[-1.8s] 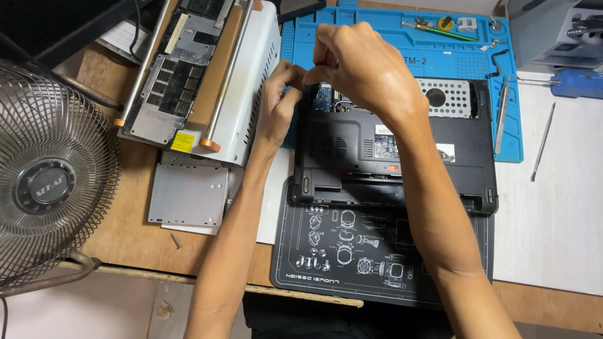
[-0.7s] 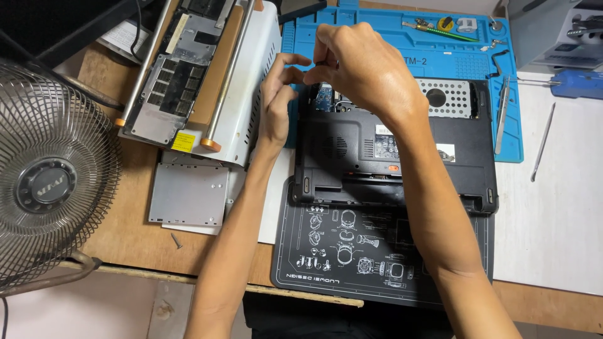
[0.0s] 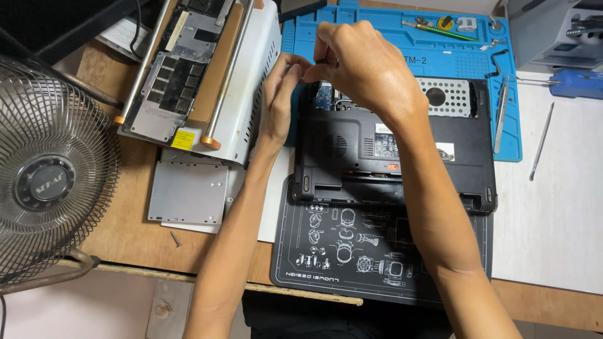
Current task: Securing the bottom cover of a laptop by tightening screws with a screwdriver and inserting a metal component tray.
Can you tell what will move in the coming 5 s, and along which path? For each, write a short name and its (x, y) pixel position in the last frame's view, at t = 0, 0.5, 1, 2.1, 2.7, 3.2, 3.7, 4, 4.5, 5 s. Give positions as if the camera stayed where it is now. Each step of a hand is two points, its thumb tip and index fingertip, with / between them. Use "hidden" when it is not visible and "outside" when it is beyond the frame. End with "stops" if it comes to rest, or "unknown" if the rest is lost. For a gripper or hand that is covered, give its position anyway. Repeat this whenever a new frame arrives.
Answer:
black precision screwdriver with silver cap: (326, 62) (325, 62) (324, 62) (324, 62) (323, 62) (321, 59) (328, 53) (333, 45) stops
left hand: (297, 67)/(312, 73) (292, 62)/(311, 81) (287, 60)/(310, 68) (291, 62)/(317, 65) (295, 62)/(307, 78) (295, 64)/(310, 77) (307, 79)/(318, 69) (326, 85)/(324, 75) (323, 80)/(324, 78) (324, 80)/(324, 78)
right hand: (309, 76)/(327, 67) (310, 76)/(325, 67) (307, 77)/(326, 65) (307, 76)/(326, 67) (308, 75)/(325, 66) (307, 74)/(321, 60) (326, 45)/(338, 19) (330, 34)/(346, 20) (329, 36)/(345, 19) (330, 39)/(347, 17)

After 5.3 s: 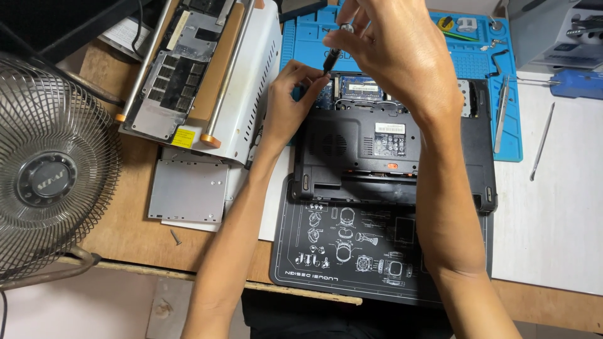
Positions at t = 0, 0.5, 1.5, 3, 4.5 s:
black precision screwdriver with silver cap: (334, 54) (334, 56) (390, 84) (439, 142) (442, 157)
left hand: (326, 78)/(325, 81) (327, 79)/(325, 81) (350, 98)/(351, 97) (350, 93)/(353, 93) (354, 93)/(357, 95)
right hand: (329, 43)/(348, 22) (328, 46)/(346, 31) (383, 77)/(411, 66) (442, 141)/(459, 125) (442, 154)/(453, 145)

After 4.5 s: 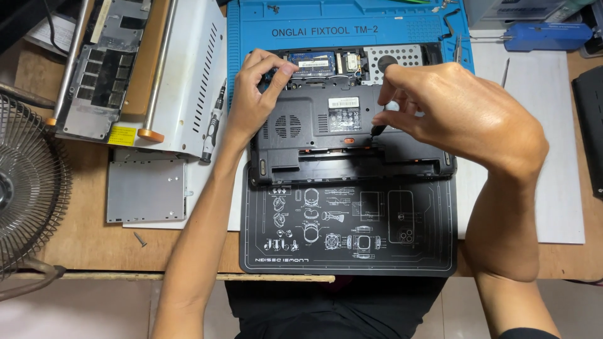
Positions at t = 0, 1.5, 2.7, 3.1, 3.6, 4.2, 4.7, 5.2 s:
left hand: (290, 68)/(298, 71) (363, 116)/(395, 118) (364, 122)/(379, 125) (367, 122)/(384, 125) (366, 122)/(382, 125) (361, 117)/(383, 123) (384, 144)/(378, 130) (379, 138)/(377, 135)
right hand: (380, 120)/(392, 110) (374, 129)/(400, 121) (374, 124)/(401, 119) (374, 125)/(402, 120) (372, 126)/(402, 120) (376, 125)/(404, 120) stops

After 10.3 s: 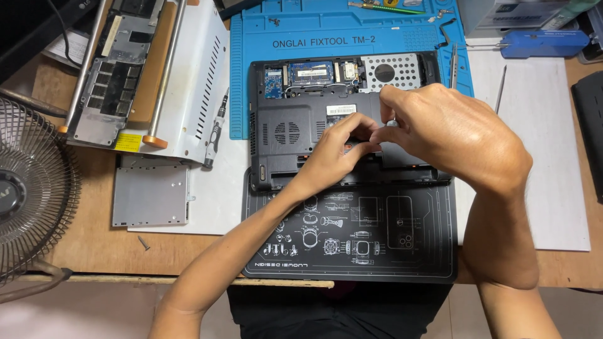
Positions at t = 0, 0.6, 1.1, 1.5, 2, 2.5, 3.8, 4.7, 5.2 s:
black precision screwdriver with silver cap: (382, 130) (383, 127) (383, 126) (379, 127) (356, 119) (239, 149) (86, 202) (74, 210) (89, 218)
silver metal optical drive tray: (151, 195) (151, 195) (151, 195) (151, 195) (151, 195) (151, 195) (151, 195) (152, 206) (167, 244)
left hand: (380, 146)/(378, 139) (383, 146)/(377, 137) (383, 144)/(379, 135) (383, 142)/(378, 134) (372, 134)/(376, 130) (251, 165)/(269, 171) (92, 201)/(108, 210) (80, 202)/(100, 216) (97, 205)/(113, 236)
right hand: (384, 132)/(397, 127) (381, 130)/(397, 122) (382, 127)/(397, 118) (378, 120)/(392, 114) (351, 111)/(365, 100) (252, 140)/(242, 135) (180, 217)/(184, 189) (192, 220)/(188, 195) (204, 230)/(207, 219)

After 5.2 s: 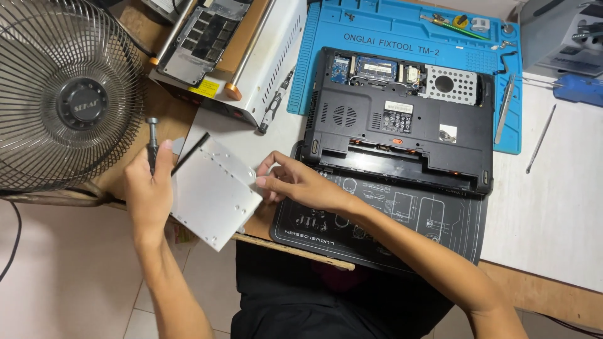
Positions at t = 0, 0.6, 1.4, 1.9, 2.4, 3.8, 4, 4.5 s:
black precision screwdriver with silver cap: (153, 148) (359, 147) (364, 38) (317, 59) stops
silver metal optical drive tray: (212, 192) (332, 221) (515, 115) (534, 107) (567, 108) (531, 150) (526, 152) (525, 148)
left hand: (163, 138)/(167, 171) (371, 153)/(344, 168) (379, 46)/(376, 59) (327, 55)/(331, 66) (325, 57)/(326, 75) stops
right hand: (258, 183)/(258, 176) (354, 193)/(338, 163) (556, 119)/(532, 107) (566, 123)/(547, 109) (594, 125)/(583, 111) (579, 137)/(578, 140) (571, 138)/(573, 140) (572, 136)/(568, 139)

